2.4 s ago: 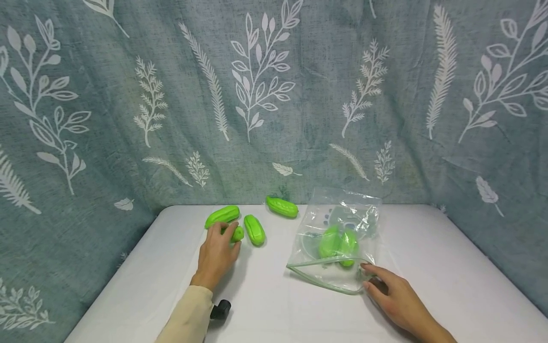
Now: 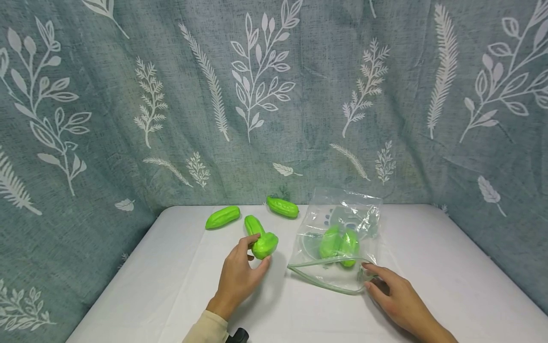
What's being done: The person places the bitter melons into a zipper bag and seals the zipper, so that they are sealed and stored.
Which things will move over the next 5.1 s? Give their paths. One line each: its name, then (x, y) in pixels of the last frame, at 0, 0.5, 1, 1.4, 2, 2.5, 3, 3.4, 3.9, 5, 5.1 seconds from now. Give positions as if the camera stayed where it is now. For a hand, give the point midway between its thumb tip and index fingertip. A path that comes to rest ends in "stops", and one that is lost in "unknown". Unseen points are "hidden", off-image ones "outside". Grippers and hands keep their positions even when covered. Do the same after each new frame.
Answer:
green bitter melon: (265, 246) (268, 246) (277, 249) (283, 250) (288, 254) (297, 260) (308, 267) (310, 269) (316, 276) (322, 283) (324, 284)
left hand: (271, 244) (273, 244) (282, 250) (286, 255) (293, 259) (301, 264) (310, 271) (311, 273) (315, 280) (325, 282) (327, 283)

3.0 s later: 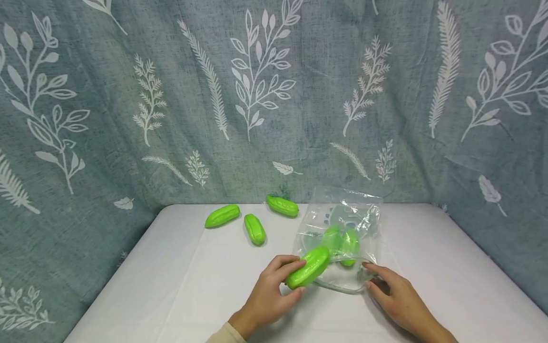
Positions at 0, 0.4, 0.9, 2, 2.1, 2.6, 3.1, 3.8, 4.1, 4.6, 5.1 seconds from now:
green bitter melon: (308, 267) (310, 269) (316, 275) (322, 282) (324, 283) (327, 284) (331, 280) (334, 277) stops
left hand: (310, 271) (311, 273) (315, 279) (325, 282) (326, 283) (325, 283) (333, 282) (337, 279) (337, 278) (339, 279) (335, 282)

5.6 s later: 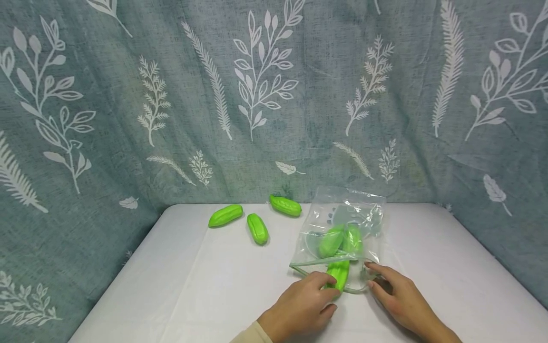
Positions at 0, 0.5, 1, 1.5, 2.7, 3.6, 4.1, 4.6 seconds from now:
green bitter melon: (338, 272) (339, 272) (340, 269) (341, 266) (343, 260) (344, 256) stops
left hand: (341, 295) (344, 298) (346, 298) (348, 296) (350, 288) (352, 287) (353, 284) (356, 292)

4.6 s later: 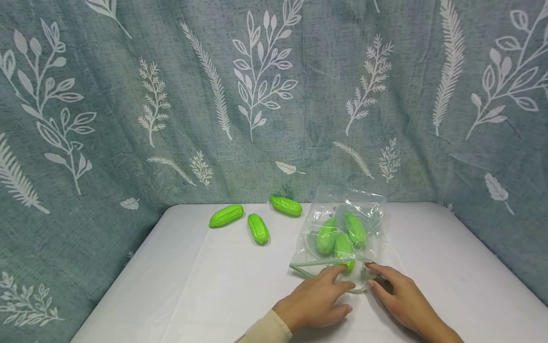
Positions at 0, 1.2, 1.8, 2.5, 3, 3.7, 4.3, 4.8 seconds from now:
left hand: (357, 291) (316, 264) (288, 246) (277, 236) (272, 230) stops

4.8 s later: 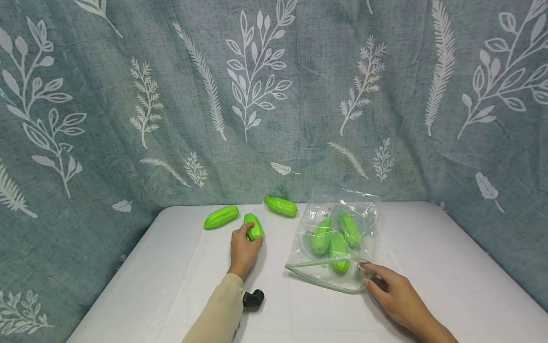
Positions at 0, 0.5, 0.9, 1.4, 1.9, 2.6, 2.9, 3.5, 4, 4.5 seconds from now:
green bitter melon: (254, 228) (254, 227) (254, 227) (253, 229) (255, 233) (261, 240) (266, 243) (279, 249) (291, 258) (299, 262)
left hand: (265, 228) (262, 228) (262, 228) (260, 230) (262, 234) (267, 243) (270, 244) (281, 248) (289, 256) (296, 260)

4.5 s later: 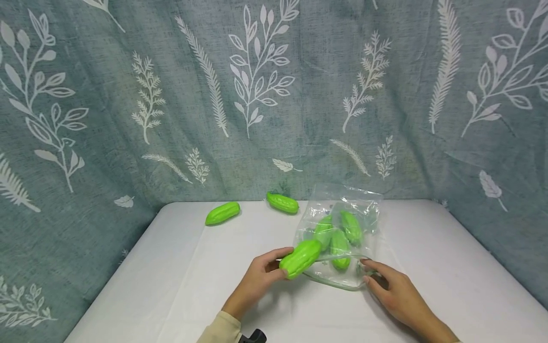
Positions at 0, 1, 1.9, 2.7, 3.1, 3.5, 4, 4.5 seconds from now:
green bitter melon: (301, 259) (315, 276) (315, 280) (320, 277) (322, 275) (324, 274) (325, 271) (328, 268)
left hand: (297, 257) (308, 273) (315, 279) (324, 279) (324, 279) (325, 285) (329, 293) (334, 296)

